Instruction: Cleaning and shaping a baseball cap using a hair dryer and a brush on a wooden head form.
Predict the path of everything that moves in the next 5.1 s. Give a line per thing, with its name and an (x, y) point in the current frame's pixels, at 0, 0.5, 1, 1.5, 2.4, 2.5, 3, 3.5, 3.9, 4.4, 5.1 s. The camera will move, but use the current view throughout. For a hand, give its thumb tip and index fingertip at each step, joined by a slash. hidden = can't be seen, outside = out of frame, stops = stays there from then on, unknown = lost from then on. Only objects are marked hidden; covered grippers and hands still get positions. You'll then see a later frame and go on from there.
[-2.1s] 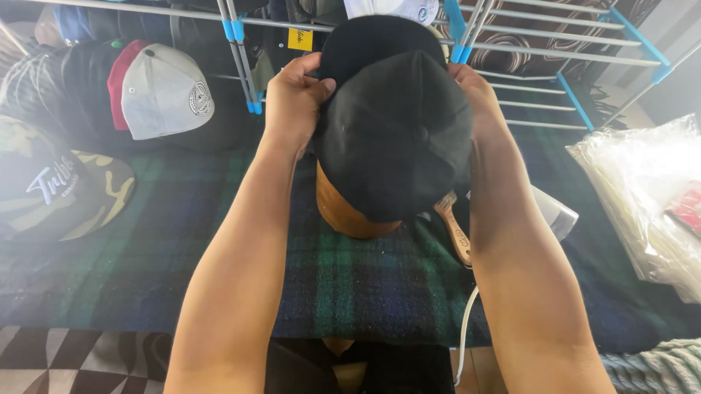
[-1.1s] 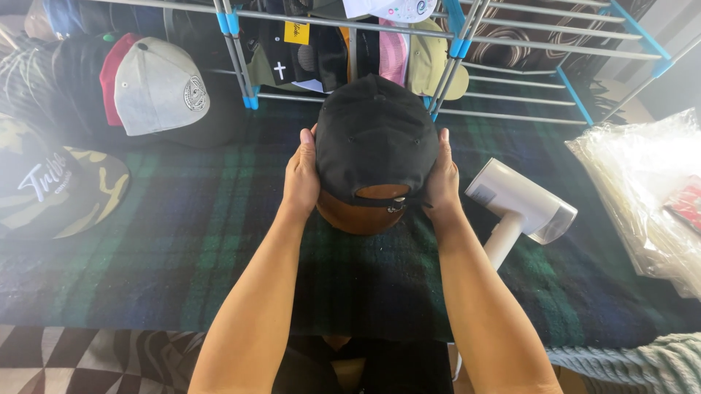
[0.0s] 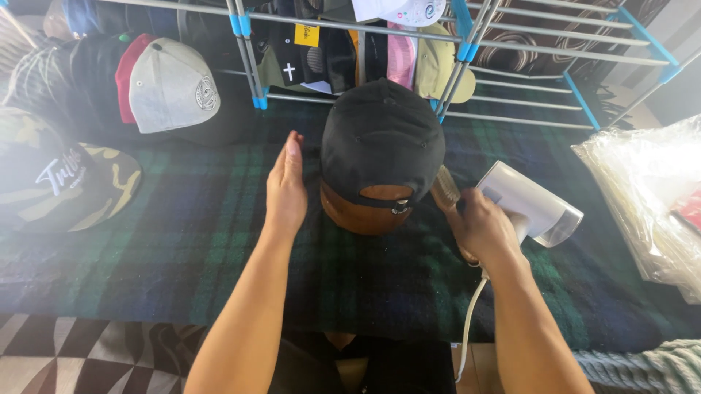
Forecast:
wooden brush: (452, 208) (500, 163) (370, 202) (370, 240) (295, 121) (302, 115) (307, 120) (269, 103) (303, 144) (303, 204) (302, 180)
left hand: (292, 146)/(297, 135) (329, 194)/(317, 169) (320, 194)/(332, 184) (318, 196)/(320, 171) (313, 118)/(302, 117) (322, 112)/(309, 113) (322, 115)/(316, 121) (278, 104)/(251, 85) (302, 145)/(296, 128) (310, 216)/(288, 196) (304, 181)/(293, 164)
right hand: (446, 211)/(463, 200) (528, 189)/(514, 181) (395, 223)/(391, 191) (400, 259)/(390, 233) (448, 108)/(428, 102) (450, 111)/(430, 107) (455, 126)/(418, 127) (462, 130)/(437, 113) (442, 140)/(439, 130) (455, 146)/(443, 141) (450, 144)/(439, 138)

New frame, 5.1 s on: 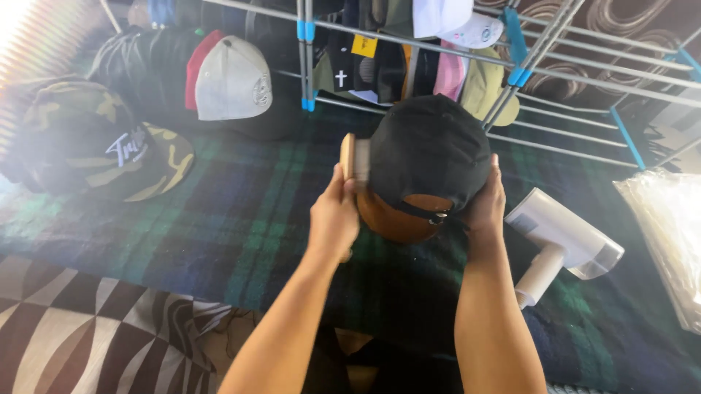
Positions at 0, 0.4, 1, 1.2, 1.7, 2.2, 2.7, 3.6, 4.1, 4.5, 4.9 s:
wooden brush: (350, 181) (352, 212) (353, 142) (369, 106) (340, 169) (382, 185) (353, 185) (375, 134) (366, 207) (450, 197) (484, 123)
left hand: (350, 182)/(339, 165) (354, 214)/(343, 196) (343, 146)/(344, 163) (361, 111)/(363, 95) (338, 180)/(328, 158) (385, 205)/(366, 169) (348, 190)/(343, 171) (365, 155)/(358, 120) (389, 231)/(355, 195) (429, 239)/(412, 197) (379, 194)/(365, 164)
right hand: (496, 165)/(483, 158) (504, 163)/(478, 163) (500, 163)/(475, 168) (496, 160)/(468, 166) (500, 162)/(475, 168) (497, 168)/(469, 170) (500, 164)/(478, 160) (490, 162)/(469, 162) (389, 302)/(393, 227) (460, 252)/(450, 242) (496, 141)/(500, 114)

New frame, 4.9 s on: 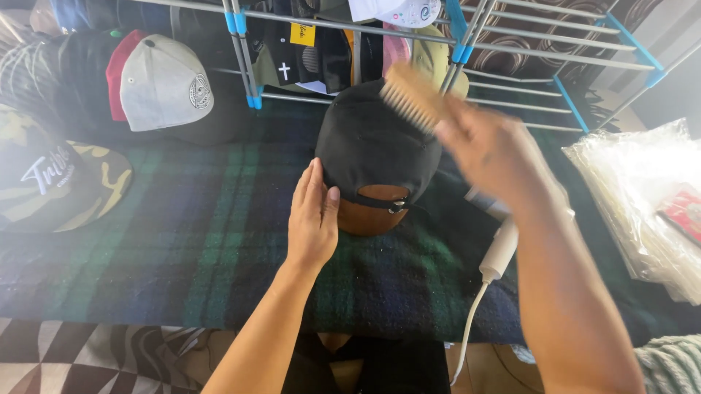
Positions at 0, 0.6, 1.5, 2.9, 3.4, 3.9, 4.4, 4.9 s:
wooden brush: (427, 107) (454, 172) (454, 158) (435, 222) (483, 146) (454, 95) (469, 111) (440, 118)
left hand: (333, 191)/(316, 161) (316, 163)/(303, 137) (315, 158)/(317, 137) (318, 166)/(318, 146) stops
right hand: (440, 124)/(442, 96) (468, 200)/(447, 206) (471, 188)/(475, 164) (444, 230)/(445, 220) (496, 168)/(492, 151) (474, 107)/(462, 103) (497, 116)/(483, 110) (455, 120)/(447, 114)

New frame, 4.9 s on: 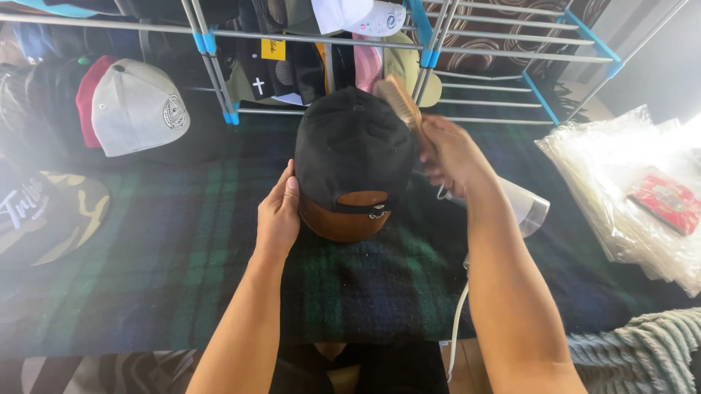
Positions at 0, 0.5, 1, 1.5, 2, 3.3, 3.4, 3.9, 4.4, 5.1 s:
wooden brush: (412, 120) (440, 156) (425, 212) (352, 149) (327, 292) (416, 215) stops
white hair dryer: (519, 208) (519, 208) (519, 208) (519, 208) (519, 208) (519, 208) (519, 208) (519, 208) (509, 205) (211, 191)
left hand: (293, 181)/(294, 162) (292, 180)/(294, 163) (293, 181)/(292, 164) (290, 180)/(293, 164) (291, 181)/(292, 164) (292, 126)/(321, 138) (292, 126)/(322, 140) (467, 241)/(459, 222) (519, 242)/(496, 232) (258, 218)/(268, 230)
right hand: (424, 123)/(417, 117) (448, 170)/(443, 164) (435, 230)/(440, 208) (381, 182)/(372, 149) (354, 310)/(331, 277) (416, 124)/(393, 135) (419, 128)/(398, 130) (559, 108)/(546, 103) (601, 186)/(621, 149) (441, 120)/(428, 111)

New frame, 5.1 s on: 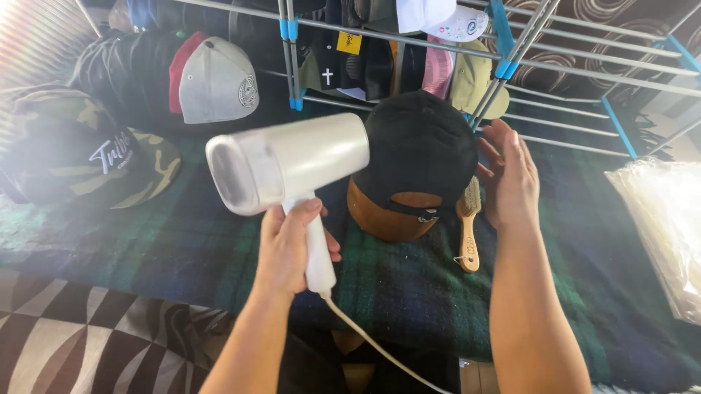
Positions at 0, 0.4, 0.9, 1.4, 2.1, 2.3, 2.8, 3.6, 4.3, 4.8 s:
white hair dryer: (290, 166) (316, 200) (277, 187) (396, 60) (308, 94) (301, 142) (295, 84) (286, 165) (467, 86) (478, 190)
left hand: (317, 200)/(322, 213) (337, 219)/(347, 244) (311, 208)/(314, 230) (372, 85)/(350, 97) (302, 123)/(290, 132) (302, 171)/(302, 183) (302, 125)/(289, 134) (287, 195)/(280, 198) (417, 140)/(407, 119) (437, 229)/(391, 204)
right hand: (513, 134)/(499, 123) (489, 126)/(471, 115) (487, 125)/(468, 115) (487, 125)/(466, 116) (486, 128)/(470, 111) (487, 131)/(473, 112) (494, 128)/(469, 109) (499, 129)/(478, 116) (507, 147)/(473, 128) (540, 240)/(509, 255)

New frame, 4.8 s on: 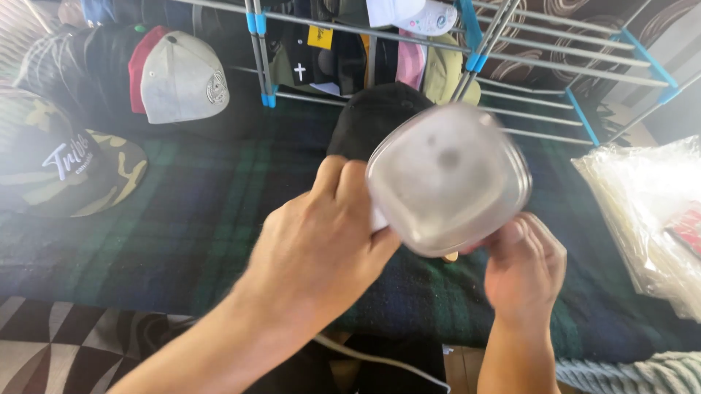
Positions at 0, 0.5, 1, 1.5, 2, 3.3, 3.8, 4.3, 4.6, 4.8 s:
white hair dryer: (444, 181) (579, 166) (505, 94) (494, 212) (496, 230) (482, 112) (520, 142) (485, 220) (519, 217) (499, 210)
left hand: (406, 221)/(360, 199) (433, 205)/(424, 228) (323, 117)/(342, 127) (322, 118)/(350, 134) (322, 127)/(345, 135) (323, 128)/(348, 129) (323, 130)/(346, 129) (322, 132)/(344, 128) (321, 133)/(345, 139) (320, 131)/(343, 135)
right hand: (505, 225)/(478, 242) (539, 201)/(520, 214) (502, 147)/(507, 144) (474, 246)/(478, 225) (485, 257)/(480, 244) (500, 122)/(487, 148) (529, 162)/(506, 177) (489, 239)/(466, 254) (511, 245)/(497, 237) (488, 240)/(492, 219)

